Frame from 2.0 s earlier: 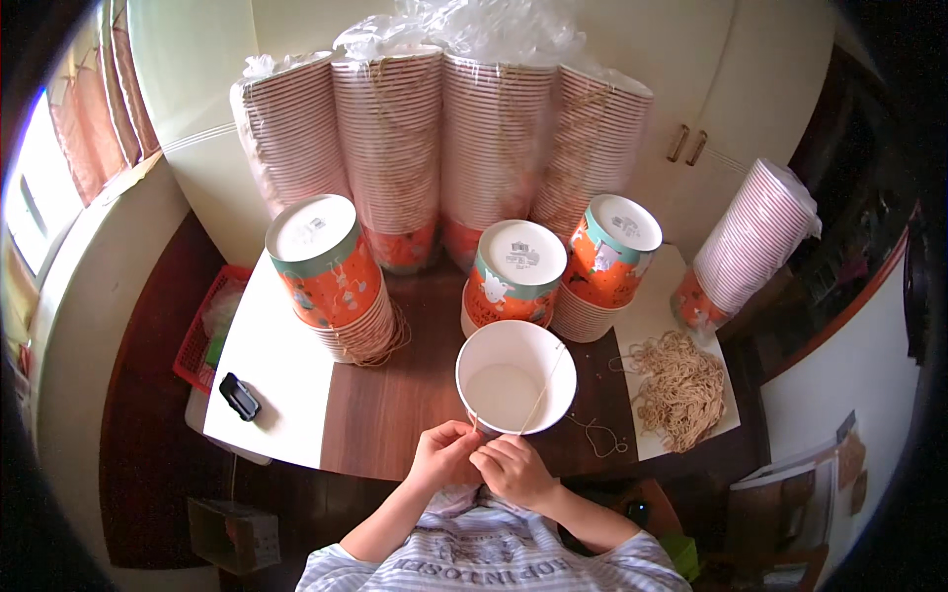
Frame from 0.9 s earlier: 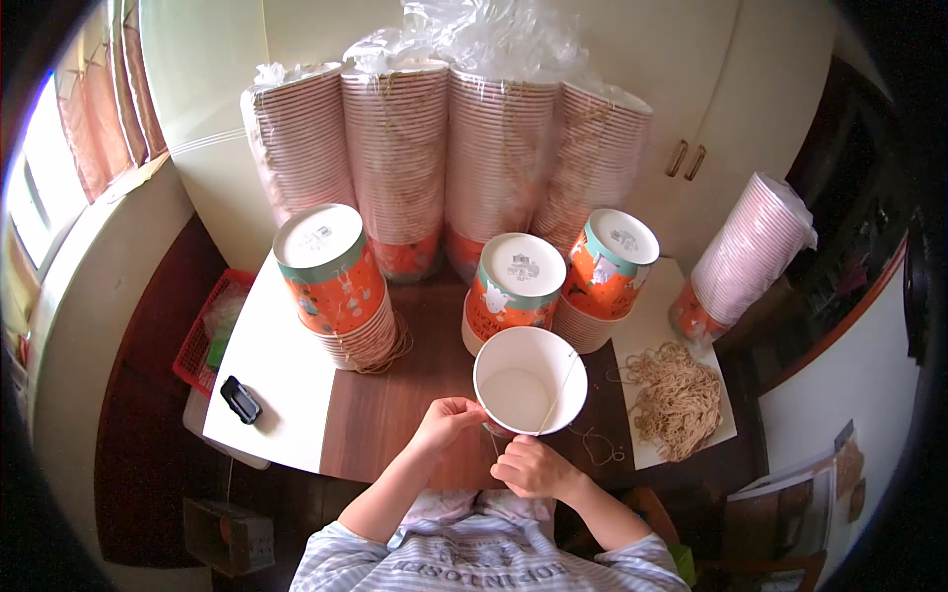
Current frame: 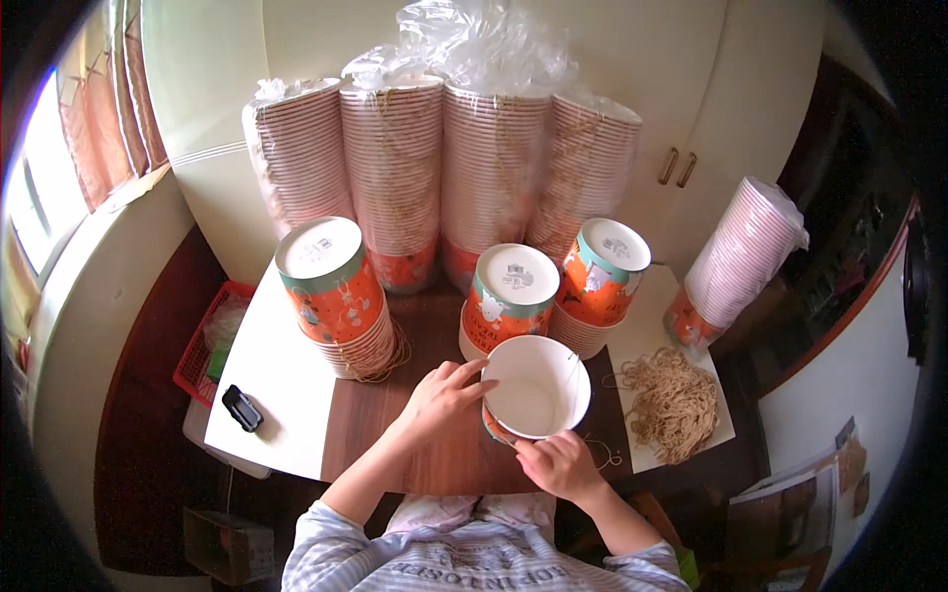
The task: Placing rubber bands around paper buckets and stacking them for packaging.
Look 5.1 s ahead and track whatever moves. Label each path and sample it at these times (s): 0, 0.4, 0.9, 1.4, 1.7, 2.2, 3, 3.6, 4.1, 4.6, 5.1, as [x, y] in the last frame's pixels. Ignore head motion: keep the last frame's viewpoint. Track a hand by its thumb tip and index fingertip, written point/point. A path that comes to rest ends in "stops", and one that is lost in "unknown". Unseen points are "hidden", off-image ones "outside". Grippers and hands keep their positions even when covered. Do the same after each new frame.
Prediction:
orange paper bucket: [533, 389] [483, 456] [314, 280] [308, 241] [326, 253] [330, 269] stops
orange paper bucket: [511, 295] [511, 295] [511, 295] [511, 295] [511, 295] [511, 295] [511, 295] [512, 298] [508, 300] [505, 299] [515, 269]
piece of twine: [569, 397] [500, 410] hidden hidden hidden hidden hidden hidden hidden hidden hidden
left hand: [471, 400]/[491, 381] [444, 416]/[449, 406] [267, 280]/[278, 268] [275, 270]/[282, 275] [286, 280]/[292, 285] [293, 292]/[300, 297] [298, 296]/[303, 303] [386, 384]/[386, 377] [488, 381]/[488, 357] stops
right hand: [524, 457]/[522, 445] [543, 425]/[546, 421] [408, 254]/[404, 266] [373, 247]/[370, 250] [380, 269]/[377, 266] [383, 290]/[383, 282] [385, 300]/[388, 290] [513, 309]/[524, 298] [517, 303]/[522, 304] [516, 298]/[519, 302] [541, 251]/[545, 257]

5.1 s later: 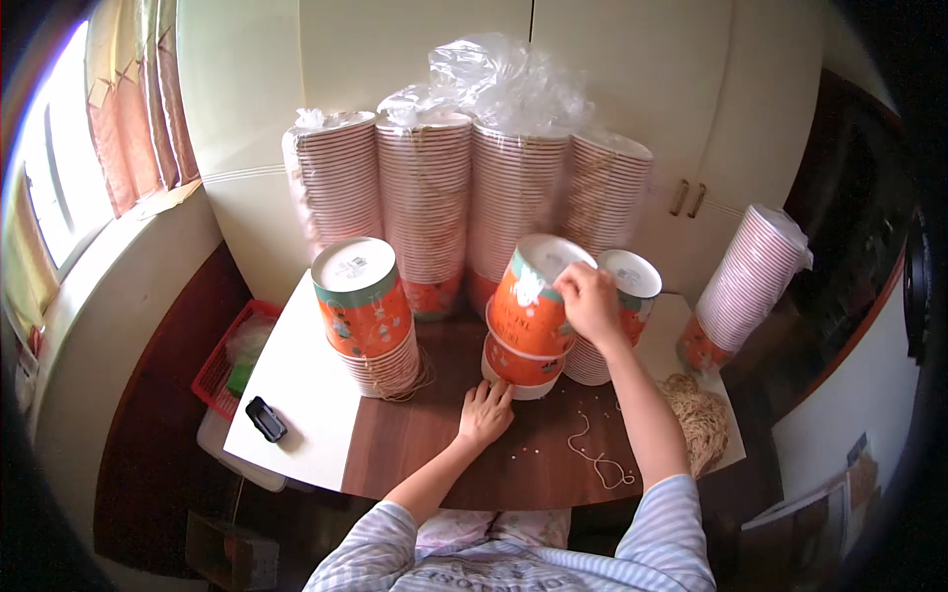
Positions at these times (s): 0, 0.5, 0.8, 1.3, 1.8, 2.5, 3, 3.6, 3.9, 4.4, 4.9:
orange paper bucket: [538, 296] [582, 353] [558, 394] [559, 391] [550, 413] [551, 402] [552, 408] [528, 387] [519, 381] [510, 381] [508, 422]
left hand: [505, 406]/[511, 383] [480, 386]/[485, 374] [476, 394]/[480, 365] [489, 442]/[486, 405] [466, 440]/[472, 414] [472, 444]/[469, 417] [507, 491]/[510, 475] [496, 466]/[499, 452] [482, 452]/[483, 438] [486, 454]/[485, 437] [474, 492]/[479, 479]
right hand: [561, 280]/[565, 286] [659, 339]/[643, 332] [617, 382]/[597, 367] [601, 401]/[584, 387] [623, 416]/[614, 403] [627, 378]/[593, 354] [615, 400]/[601, 378] [573, 421]/[581, 412] [514, 443]/[507, 441] [500, 447]/[507, 443] [570, 397]/[564, 375]

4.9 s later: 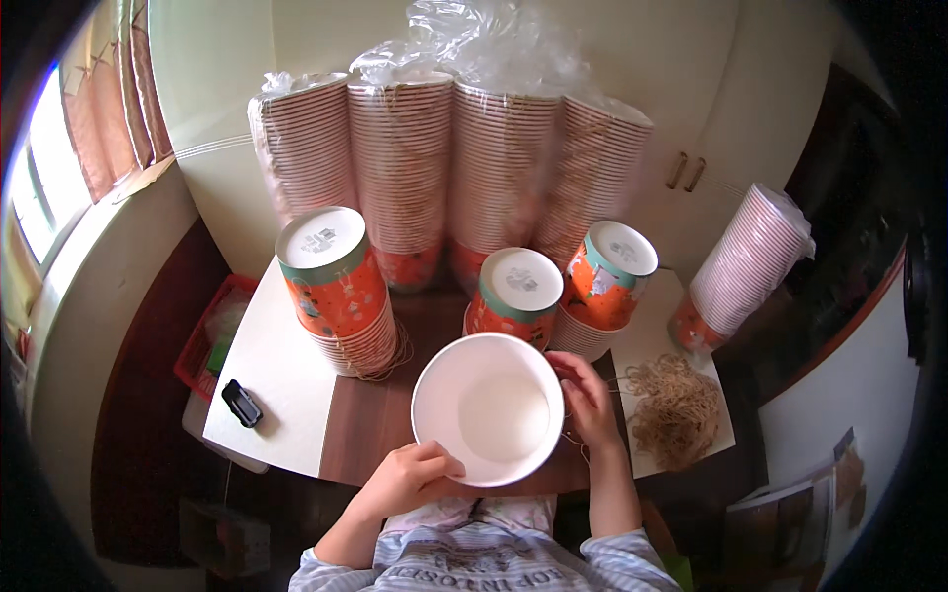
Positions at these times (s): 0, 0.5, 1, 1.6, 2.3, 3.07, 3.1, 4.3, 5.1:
orange paper bucket: [487, 410] [481, 441] [489, 433] [476, 446] stops
piece of twine: [603, 445] [603, 445] [603, 445] [603, 445] [603, 445] [572, 431] [572, 430] [520, 422] [506, 404]
left hand: [452, 483]/[458, 469] [439, 494]/[455, 474] [468, 449]/[477, 413] [474, 443]/[501, 407] [476, 446]/[503, 404] [441, 400]/[439, 369] [440, 400]/[437, 370] [491, 421]/[494, 428] [478, 413]/[478, 404]
right hand: [556, 382]/[550, 358] [522, 414]/[503, 379] [527, 413]/[509, 378] [511, 406]/[498, 394] [521, 392]/[508, 398] [573, 396]/[580, 396] [570, 399]/[578, 400] [507, 423]/[507, 419] [500, 413]/[500, 403]

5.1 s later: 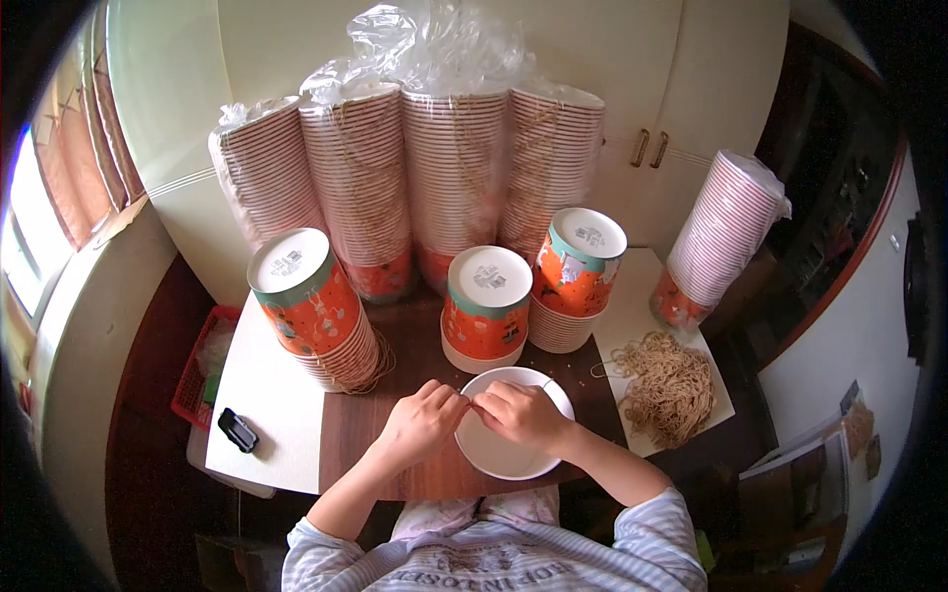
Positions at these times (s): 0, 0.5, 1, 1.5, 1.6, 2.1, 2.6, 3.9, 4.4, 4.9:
piece of twine: [472, 403] [474, 389] [473, 384] [474, 384] [474, 384] [473, 384] [461, 405] [464, 391] [459, 394] [459, 386]
left hand: [461, 413]/[460, 404] [459, 405]/[458, 400] [460, 385]/[465, 378] [459, 386]/[466, 378] [460, 386]/[467, 378] [463, 390]/[470, 379] [449, 416]/[453, 409] [456, 394]/[457, 393] [452, 399]/[449, 391] [444, 400]/[440, 392]
right hand: [483, 411]/[481, 402] [479, 399]/[482, 392] [481, 391]/[483, 387] [481, 388]/[486, 387] [481, 387]/[486, 387] [478, 388]/[482, 388] [472, 411]/[470, 405] [477, 406]/[480, 402] [462, 404]/[464, 394] [463, 395]/[470, 390]

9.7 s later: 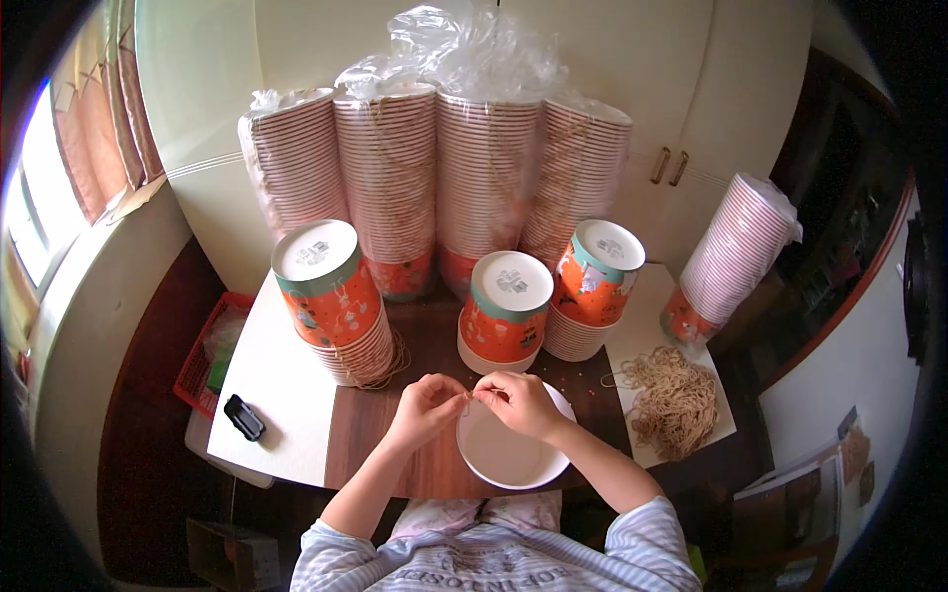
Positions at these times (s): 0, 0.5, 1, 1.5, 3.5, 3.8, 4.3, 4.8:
orange paper bucket: [515, 434] [515, 434] [515, 434] [516, 427] [468, 379] [469, 379] [466, 375] [503, 415]
piece of twine: [472, 395] [469, 397] [463, 397] [451, 426] [464, 478] [457, 486] [491, 479] [541, 458]
left hand: [466, 399]/[464, 396] [460, 392]/[455, 384] [454, 384]/[448, 377] [429, 409]/[425, 403] [465, 433]/[470, 437] [465, 433]/[464, 434] [414, 411]/[427, 389] [519, 483]/[525, 459]
right hand: [480, 393]/[481, 389] [478, 399]/[478, 397] [478, 409]/[478, 406] [471, 464]/[476, 451] [468, 520]/[473, 521] [461, 517]/[467, 520] [528, 546]/[530, 547] [601, 385]/[593, 406]

